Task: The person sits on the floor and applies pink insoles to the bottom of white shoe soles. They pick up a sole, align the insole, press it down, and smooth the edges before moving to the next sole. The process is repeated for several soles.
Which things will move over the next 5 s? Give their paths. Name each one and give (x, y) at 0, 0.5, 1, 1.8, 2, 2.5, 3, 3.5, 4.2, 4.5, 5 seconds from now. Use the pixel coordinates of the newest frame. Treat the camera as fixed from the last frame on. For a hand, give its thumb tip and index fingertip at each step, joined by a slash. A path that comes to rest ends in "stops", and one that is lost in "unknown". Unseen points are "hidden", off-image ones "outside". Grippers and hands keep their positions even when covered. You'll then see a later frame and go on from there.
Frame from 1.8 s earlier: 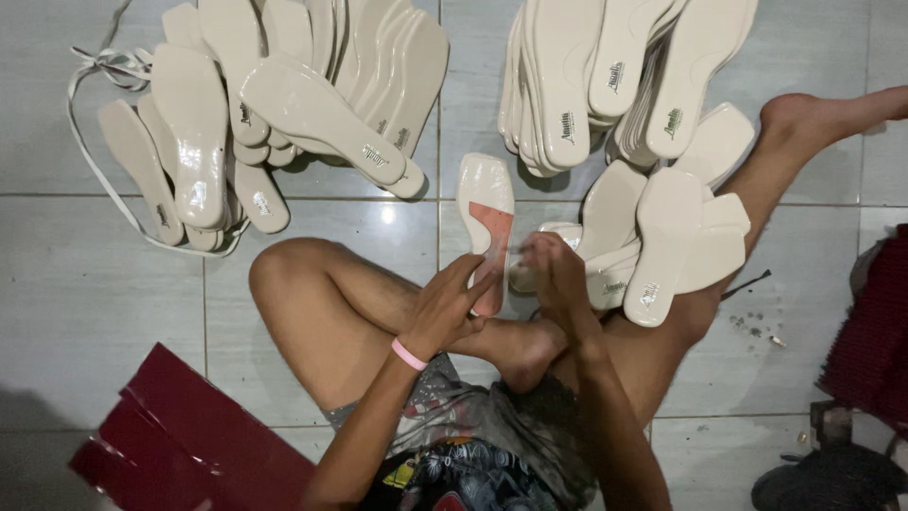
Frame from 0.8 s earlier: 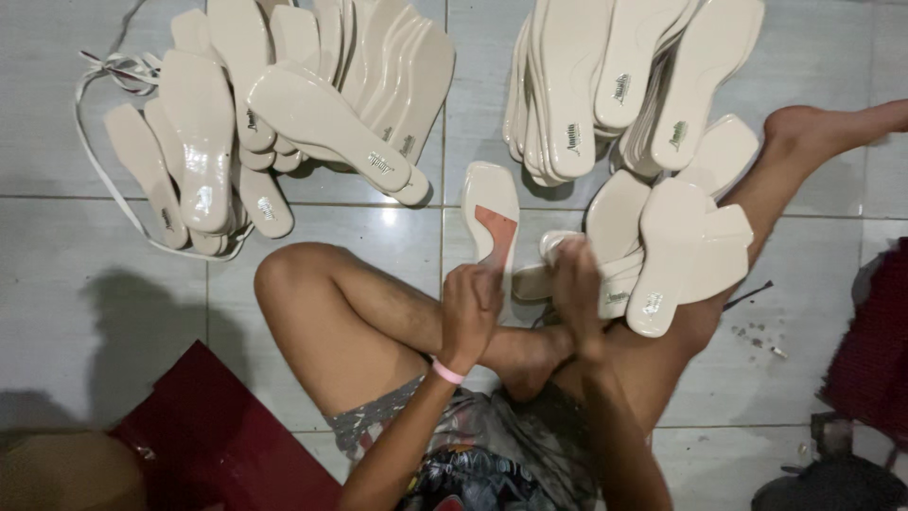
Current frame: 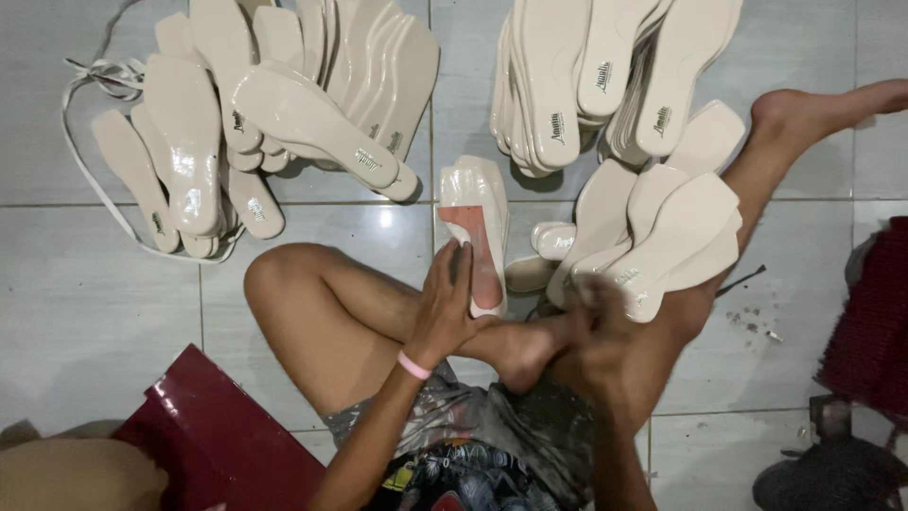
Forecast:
pink insole-shaped template: (477, 255) (496, 253) (493, 252) (499, 256) (498, 254) (496, 256) (496, 252) (494, 251) (488, 249) (491, 244) (493, 254)
white shoe sole: (480, 227) (480, 227) (480, 227) (480, 227) (480, 227) (480, 227) (480, 227) (480, 227) (694, 251) (687, 261) (687, 261)
left hand: (496, 319)/(464, 249) (498, 321)/(496, 247) (487, 321)/(484, 251) (482, 318)/(497, 264) (483, 317)/(498, 268) (478, 320)/(494, 273) (477, 320)/(493, 273) (490, 296)/(481, 267) (490, 300)/(463, 265) (479, 320)/(491, 256) (481, 318)/(493, 264)
right hand: (596, 306)/(626, 288) (502, 319)/(517, 280) (498, 324)/(515, 271) (496, 321)/(512, 277) (495, 320)/(511, 275) (552, 258)/(543, 255) (510, 261)/(499, 250) (533, 229)/(526, 232) (653, 322)/(696, 312) (547, 298)/(557, 276) (497, 306)/(503, 265)

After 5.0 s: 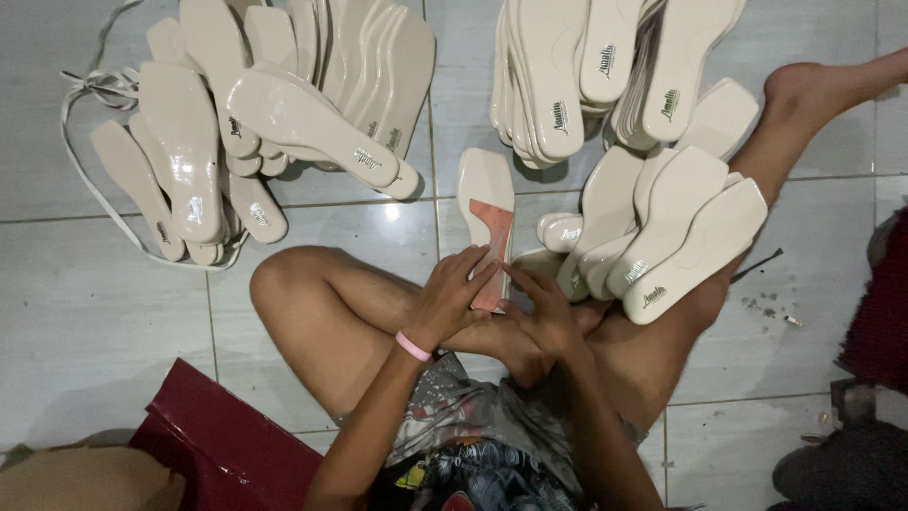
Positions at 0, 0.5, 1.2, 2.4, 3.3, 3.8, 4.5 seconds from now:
white shoe sole: (485, 216) (485, 216) (485, 216) (479, 234) (751, 247) stops
left hand: (485, 316)/(494, 261) (484, 314)/(496, 263) (485, 311)/(490, 272) (473, 287)/(464, 265) (500, 327)/(465, 250) (488, 325)/(477, 252) (484, 319)/(496, 257)
right hand: (501, 304)/(505, 262) (500, 306)/(506, 263) (505, 252)/(497, 245) (504, 282)/(512, 279) (506, 280)/(511, 258) (509, 289)/(510, 264) (504, 302)/(507, 257)

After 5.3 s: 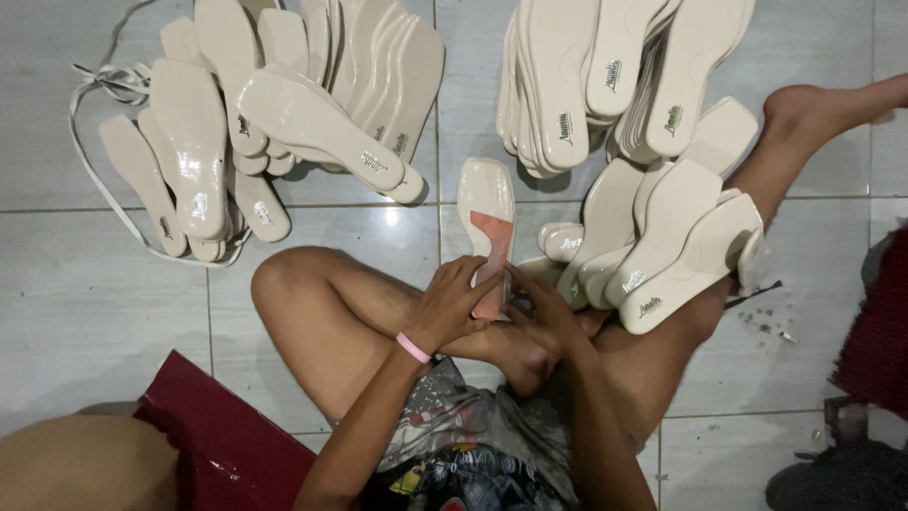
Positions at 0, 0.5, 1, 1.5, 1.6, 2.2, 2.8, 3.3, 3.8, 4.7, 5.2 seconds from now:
pink insole-shaped template: (494, 261) (492, 256) (494, 251) (496, 260) (496, 257) (462, 256) (500, 252) stops
white shoe sole: (484, 224) (484, 224) (484, 224) (484, 224) (484, 224) (494, 255) (715, 243) stops
left hand: (486, 322)/(500, 274) (483, 321)/(493, 275) (482, 316)/(482, 300) (484, 314)/(491, 288) (491, 319)/(490, 289) (476, 283)/(456, 259) (485, 316)/(500, 251) (486, 315)/(494, 259) (486, 317)/(496, 260) (485, 315)/(500, 265) (484, 314)/(497, 267)
right hand: (510, 309)/(512, 264) (538, 242)/(531, 247) (507, 264)/(491, 254) (485, 226)/(480, 219) (499, 221)/(495, 217) (517, 298)/(526, 293) (543, 292)/(548, 268) (505, 293)/(507, 263) (506, 308)/(509, 262) (508, 302)/(511, 264) (527, 273)/(530, 256)

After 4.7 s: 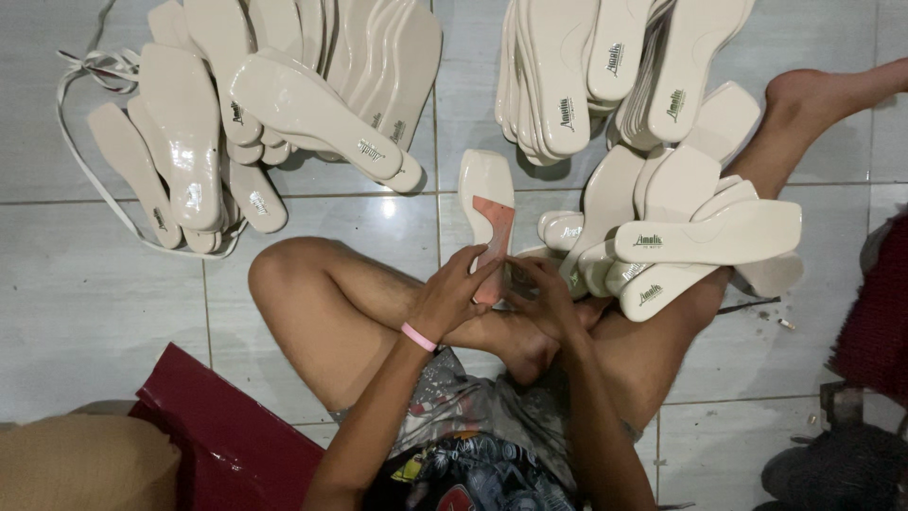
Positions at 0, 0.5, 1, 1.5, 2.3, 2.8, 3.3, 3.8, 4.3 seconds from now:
pink insole-shaped template: (494, 246) (494, 246) (493, 239) (493, 241) (475, 244) (484, 248) (488, 245) (493, 247) (494, 250)
white shoe sole: (485, 217) (485, 217) (485, 217) (485, 217) (484, 239) (682, 233) (672, 216) stops
left hand: (484, 308)/(499, 257) (482, 307)/(495, 260) (480, 304)/(478, 286) (479, 306)/(478, 291) (478, 274)/(456, 252) (503, 291)/(457, 236) (495, 307)/(469, 241) (483, 307)/(499, 255) (488, 311)/(500, 258)
right hand: (507, 294)/(509, 256) (526, 265)/(529, 248) (513, 234)/(506, 230) (506, 238)/(497, 232) (504, 271)/(514, 268) (642, 284)/(692, 268) (509, 282)/(519, 247) (511, 294)/(508, 251) (508, 298)/(509, 255)

